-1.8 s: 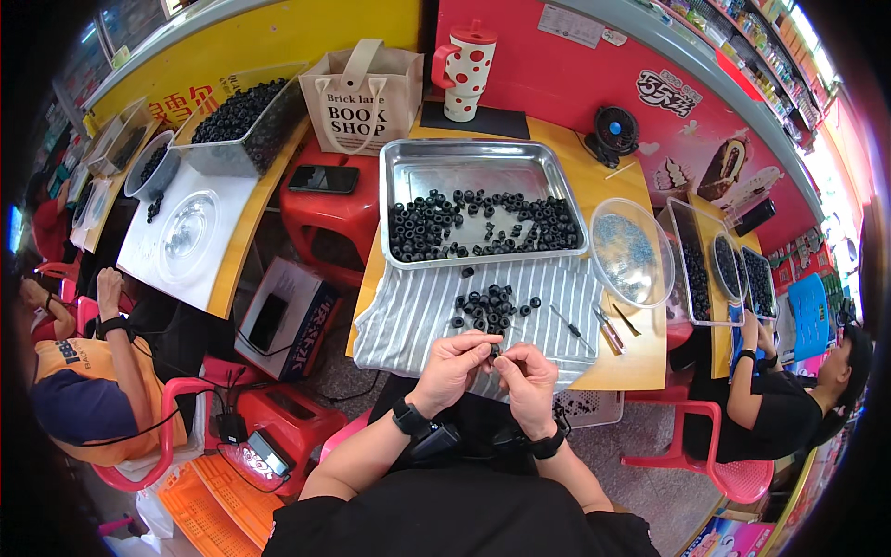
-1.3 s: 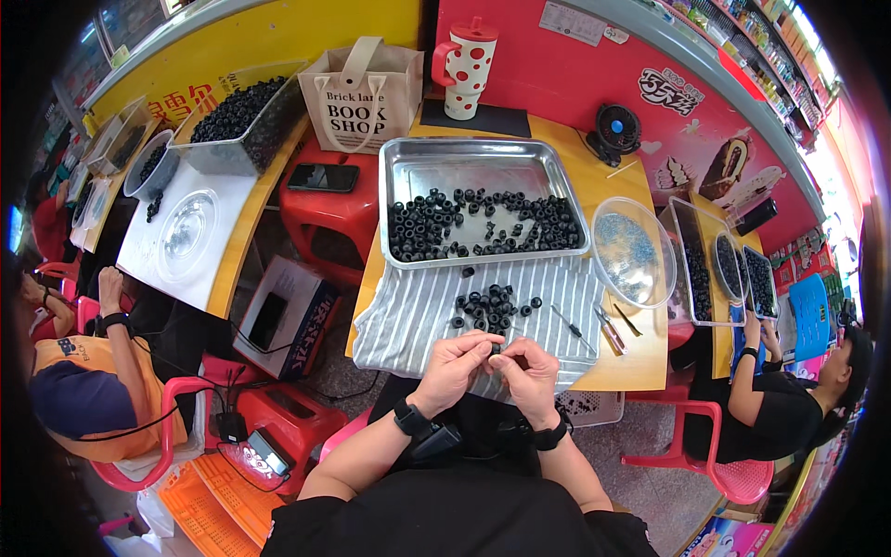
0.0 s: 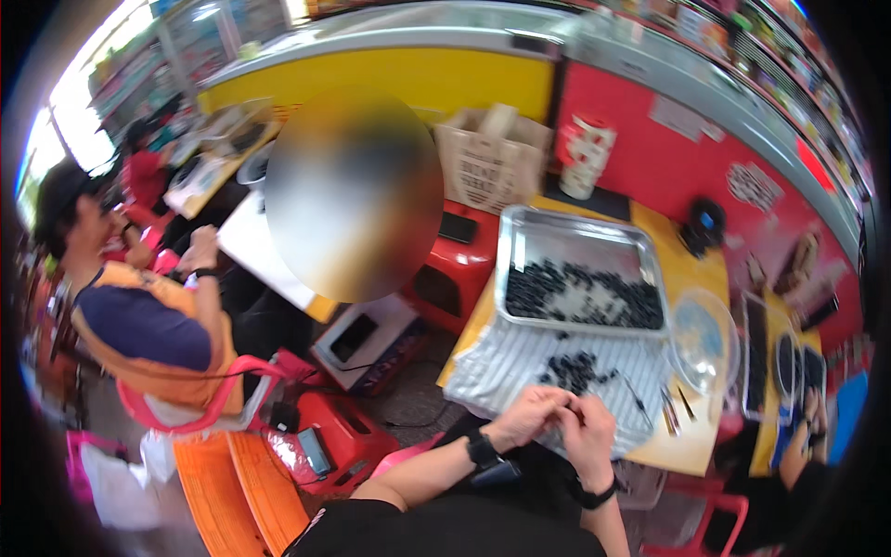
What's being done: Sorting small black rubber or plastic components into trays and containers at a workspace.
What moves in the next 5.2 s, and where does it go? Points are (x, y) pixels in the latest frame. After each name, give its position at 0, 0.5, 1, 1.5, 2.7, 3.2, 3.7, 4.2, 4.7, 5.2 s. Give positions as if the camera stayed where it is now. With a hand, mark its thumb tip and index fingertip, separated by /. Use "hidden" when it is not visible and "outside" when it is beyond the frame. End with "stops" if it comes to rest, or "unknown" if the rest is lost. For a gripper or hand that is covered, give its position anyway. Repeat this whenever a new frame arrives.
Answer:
thin metal pin tool: hidden hidden (552, 427) (549, 423) hidden (563, 431) (569, 431) (550, 407) (552, 412) (555, 418)
left hand: (566, 395)/(575, 405) (556, 398)/(569, 383) (546, 391)/(560, 390) (544, 386)/(556, 386) (567, 394)/(582, 392) (567, 392)/(580, 390) (569, 391)/(584, 391) (541, 381)/(546, 367) (566, 387)/(575, 363) (558, 385)/(562, 367)
right hand: (563, 410)/(573, 413) (556, 415)/(560, 404) (672, 402)/(676, 399) (650, 389)/(659, 372) outside outside (653, 476)/(724, 358) (614, 398)/(620, 377) (575, 390)/(584, 368) (611, 374)/(615, 359)

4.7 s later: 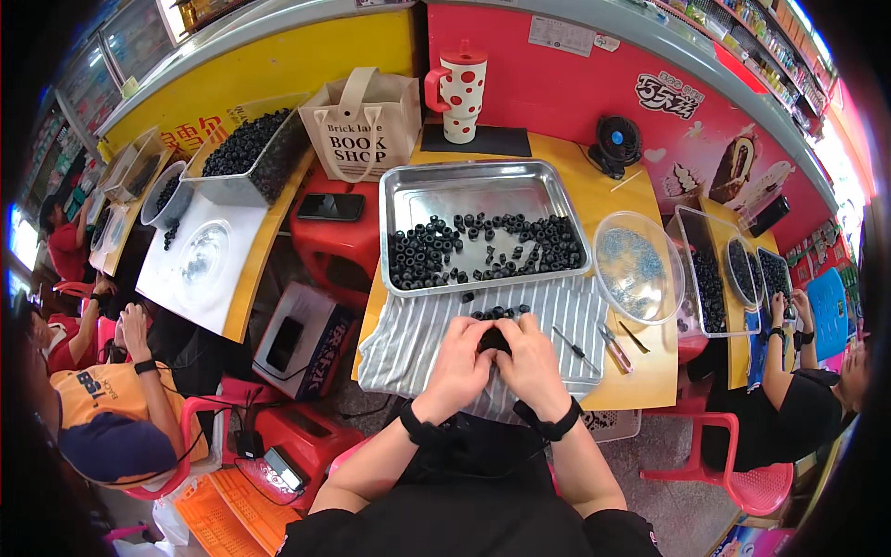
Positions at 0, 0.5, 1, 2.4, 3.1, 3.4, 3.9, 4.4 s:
thin metal pin tool: (479, 380) (483, 387) (484, 387) (489, 399) stops
pinch of tiny blue pieces: hidden hidden hidden hidden hidden (609, 290) (630, 273) (548, 327)
left hand: (488, 350)/(490, 323) (476, 351)/(475, 331) (465, 350)/(468, 335) (470, 368)/(485, 353) stops
right hand: (498, 351)/(501, 326) (532, 327)/(531, 310) (512, 355)/(514, 334) (523, 361)/(525, 347) (597, 296)/(600, 289) (605, 290)/(606, 291) (627, 277)/(628, 281) (549, 328)/(550, 327)

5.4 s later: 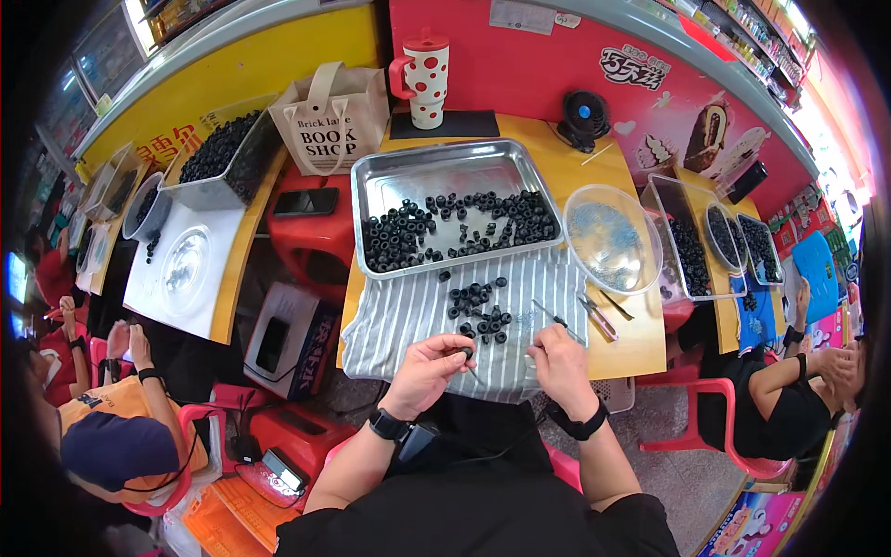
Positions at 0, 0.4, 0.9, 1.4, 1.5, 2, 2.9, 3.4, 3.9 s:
black ring-shaped component: (466, 354) (476, 351) (476, 353) (475, 356) (473, 355) (450, 343) (464, 342) (479, 339) (485, 339)
left hand: (460, 357)/(469, 341) (467, 354)/(478, 337) (466, 355)/(477, 341) (465, 358)/(477, 344) (463, 357)/(475, 344) (440, 348)/(454, 333) (456, 345)/(468, 332) (470, 343)/(481, 331) (473, 344)/(484, 332)
right hand: (533, 349)/(540, 346) (529, 342)/(529, 338) (491, 359)/(489, 353) (479, 361)/(481, 355) (485, 357)/(489, 350) (490, 345)/(489, 332) (481, 358)/(486, 350) (501, 355)/(502, 354) (497, 357)/(492, 352)

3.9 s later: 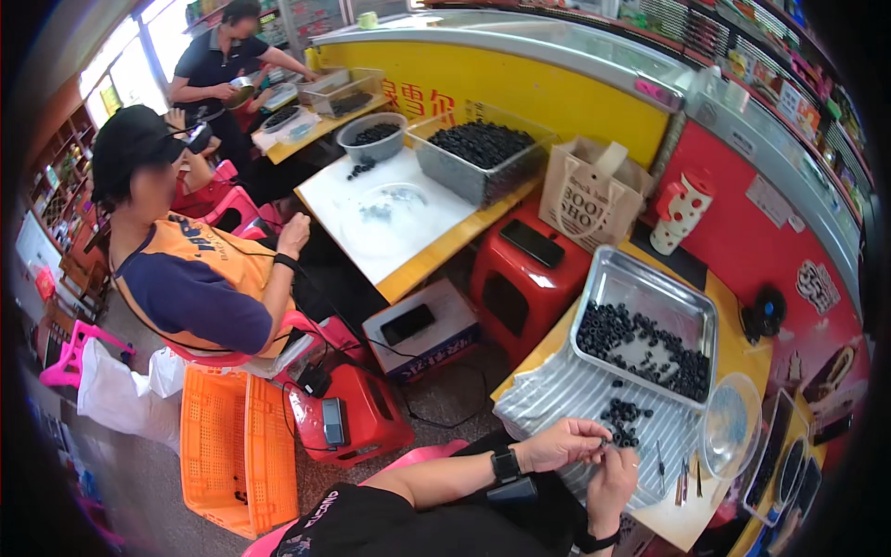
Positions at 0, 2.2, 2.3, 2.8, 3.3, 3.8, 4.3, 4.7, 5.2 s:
left hand: (595, 442)/(608, 437) (588, 449)/(602, 445) (588, 450)/(602, 446) (587, 449)/(600, 445) (591, 449)/(605, 446) (589, 436)/(602, 447) (586, 438)/(596, 453) (586, 426)/(598, 440) (588, 427)/(598, 439)
right hand: (604, 462)/(604, 456) (594, 461)/(599, 457) (596, 460)/(601, 458) (591, 458)/(598, 459) (588, 455)/(597, 459) (585, 454)/(598, 461) (585, 455)/(596, 459) (587, 454)/(599, 441) (587, 448)/(597, 439)

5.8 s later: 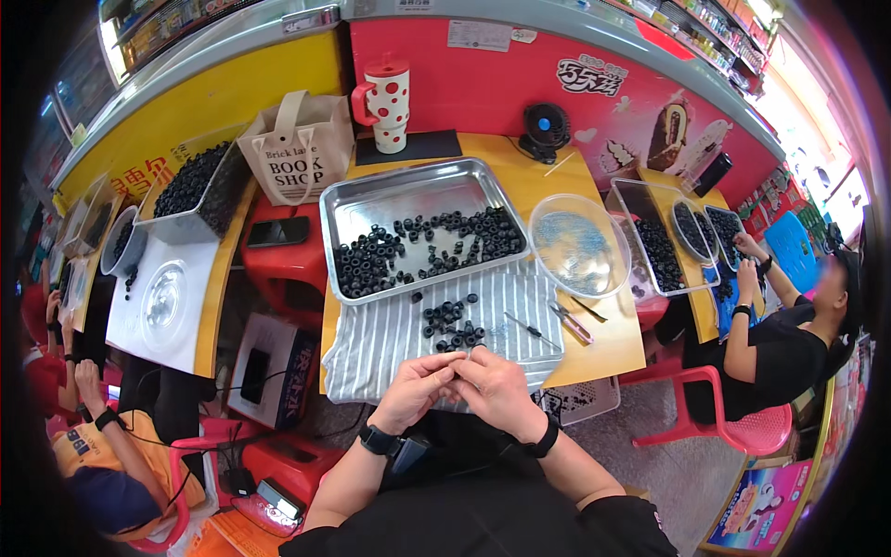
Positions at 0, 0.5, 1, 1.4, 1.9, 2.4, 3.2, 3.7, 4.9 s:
black ring-shaped component: hidden hidden (479, 349) (445, 369) (454, 368) (454, 367) (457, 376) (451, 370) (446, 367)
left hand: (446, 366)/(464, 355) (426, 356)/(445, 350) (431, 359)/(446, 358) (436, 369)/(457, 356) (443, 366)/(459, 358) (443, 368)/(458, 358) (449, 382)/(462, 373) (441, 371)/(455, 360) (437, 368)/(451, 358)
right hand: (459, 378)/(455, 366) (675, 256)/(684, 247) (480, 357)/(481, 346) (451, 375)/(450, 364) (505, 355)/(506, 351) (470, 371)/(469, 367) (459, 380)/(473, 379) (472, 336)/(469, 327) (477, 370)/(476, 362)

